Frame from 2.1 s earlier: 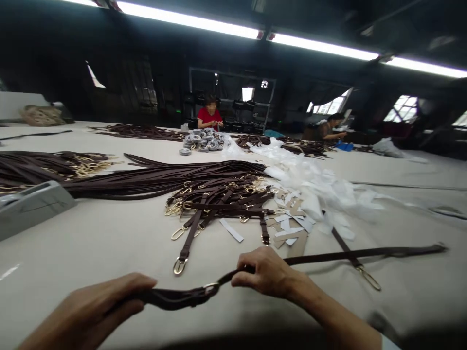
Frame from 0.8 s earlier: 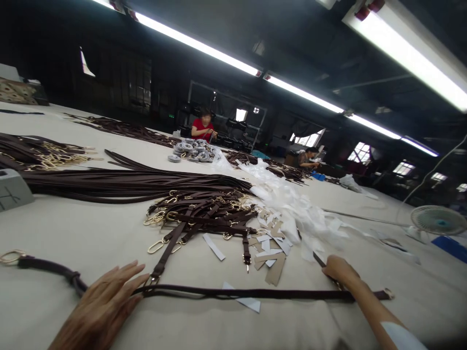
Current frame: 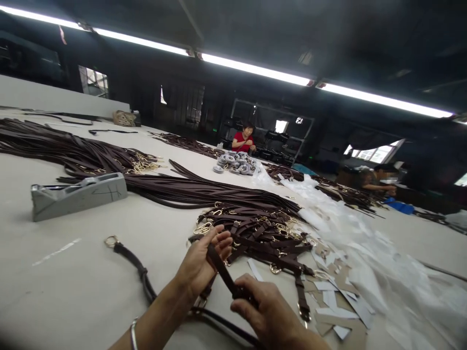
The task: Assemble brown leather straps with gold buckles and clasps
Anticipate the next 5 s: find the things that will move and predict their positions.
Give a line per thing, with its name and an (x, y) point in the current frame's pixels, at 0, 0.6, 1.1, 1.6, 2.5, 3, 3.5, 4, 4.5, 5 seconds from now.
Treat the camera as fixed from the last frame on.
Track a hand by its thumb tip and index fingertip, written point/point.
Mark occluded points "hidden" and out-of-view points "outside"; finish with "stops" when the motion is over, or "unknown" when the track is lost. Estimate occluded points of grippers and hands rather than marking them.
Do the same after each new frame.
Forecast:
short brown strap with buckle and clasp: (226, 275) (197, 232) (191, 224) (205, 296) (182, 297) (170, 273) hidden hidden hidden hidden
long brown leather strap: hidden hidden (254, 193) (313, 218) (328, 323) (293, 296) outside outside outside outside
left hand: (215, 229)/(220, 225) (205, 232)/(205, 229) (203, 223)/(209, 219) (220, 226)/(225, 231) (171, 211)/(176, 211) (156, 202)/(160, 203) (218, 283)/(224, 297) (227, 312)/(235, 322) (217, 280)/(220, 286) (203, 305)/(211, 267)
right hand: (234, 308)/(232, 300) (243, 203)/(245, 203) (252, 193)/(253, 195) (279, 186)/(287, 194) outside unknown

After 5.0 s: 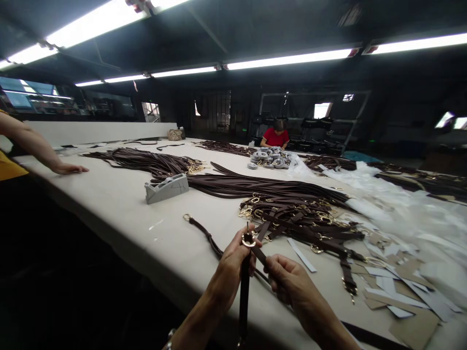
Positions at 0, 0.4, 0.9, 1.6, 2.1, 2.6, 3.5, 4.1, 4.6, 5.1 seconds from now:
short brown strap with buckle and clasp: (244, 297) (258, 260) (265, 282) outside (303, 308) (299, 303) outside outside outside outside
long brown leather strap: (361, 334) (369, 343) outside outside outside outside outside outside outside outside
left hand: (251, 243)/(254, 226) (257, 254)/(265, 240) (287, 285)/(281, 274) (318, 310)/(310, 318) (322, 306)/(316, 312) (316, 304)/(311, 297) (309, 325)/(305, 293) (302, 307)/(293, 301) (309, 330)/(297, 299) (284, 305)/(276, 291)
right hand: (263, 256)/(268, 276) (267, 252)/(261, 262) (272, 255)/(263, 252) (355, 259)/(324, 247) (333, 291)/(322, 290) (323, 302)/(318, 298) (307, 291)/(298, 272) (293, 283)/(301, 304) (304, 303)/(336, 326) (291, 302)/(298, 301)

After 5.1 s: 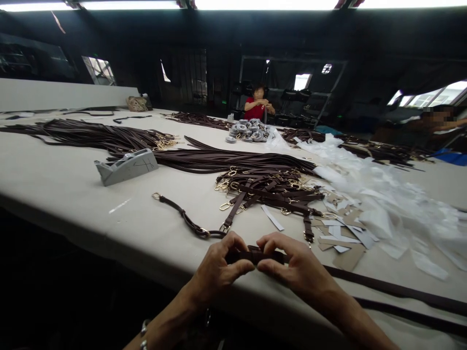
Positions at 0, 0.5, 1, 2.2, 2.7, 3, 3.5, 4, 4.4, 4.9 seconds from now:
short brown strap with buckle and clasp: (209, 313) (207, 314) (217, 263) (215, 260) (220, 263) (224, 260) (207, 255) (180, 213) (172, 203) (172, 203)
long brown leather strap: (369, 283) (366, 284) (360, 280) (347, 284) (349, 288) (348, 287) (347, 284) (297, 274) (296, 258) (296, 258)
left hand: (252, 265)/(246, 255) (249, 250)/(238, 260) (217, 253)/(208, 263) (230, 268)/(230, 252) (239, 269)/(239, 253) (239, 267)/(240, 255) (225, 260)/(229, 249) (165, 205)/(175, 201) (201, 201)/(209, 199) (220, 203)/(219, 201)
right hand: (259, 262)/(265, 260) (246, 262)/(245, 255) (256, 265)/(255, 255) (235, 252)/(244, 266) (234, 254)/(244, 267) (238, 258)/(244, 272) (245, 259)/(252, 272) (288, 274)/(282, 261) (305, 253)/(300, 242) (273, 197)/(269, 192)

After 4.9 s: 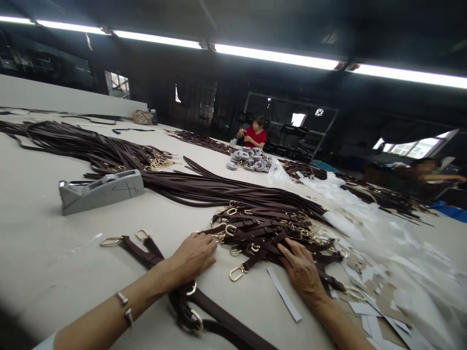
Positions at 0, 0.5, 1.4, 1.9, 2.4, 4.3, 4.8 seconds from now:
long brown leather strap: hidden hidden hidden (267, 194) (258, 243) outside outside
left hand: (214, 257)/(213, 253) (233, 269)/(235, 273) (235, 259)/(230, 271) (235, 260)/(234, 267) (211, 216)/(214, 215) (277, 264)/(279, 276) (257, 279)/(259, 279)
right hand: (283, 253)/(277, 243) (273, 209)/(272, 217) (252, 208)/(255, 209) (261, 196)/(262, 196) (278, 255)/(277, 258) (361, 301)/(348, 287) (293, 289)/(279, 289)

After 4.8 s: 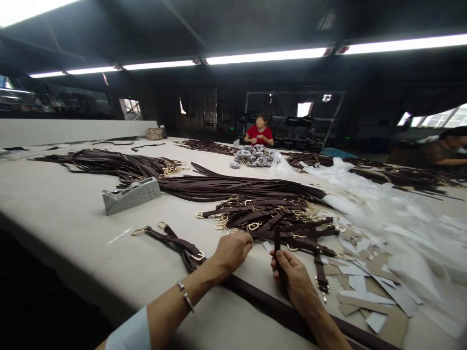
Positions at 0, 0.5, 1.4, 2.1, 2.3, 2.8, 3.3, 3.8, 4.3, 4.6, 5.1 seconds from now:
long brown leather strap: (343, 327) (358, 333) (351, 333) (350, 330) (350, 332) (359, 332) (398, 343) (384, 311) (385, 313) (382, 311) (374, 308)
short brown strap with buckle and clasp: (244, 233) (241, 239) (232, 226) (224, 237) (228, 256) (260, 271) (253, 277) (238, 265) stops
left hand: (251, 250)/(254, 251) (244, 240)/(244, 234) (244, 234)/(242, 220) (245, 229)/(242, 239) (257, 252)/(255, 259) (285, 281)/(287, 275) (301, 277)/(300, 278) (276, 260)/(278, 258) (279, 254)/(282, 252) (277, 254)/(279, 245) (275, 256)/(281, 244)
right hand: (276, 252)/(270, 257) (271, 254)/(265, 264) (267, 262)/(262, 276) (268, 260)/(264, 274) (269, 263)/(265, 277) (277, 259)/(271, 244) (335, 238)/(312, 229) (298, 243)/(292, 241) (293, 246)/(287, 245) (293, 247)/(288, 244) (281, 259)/(276, 249)

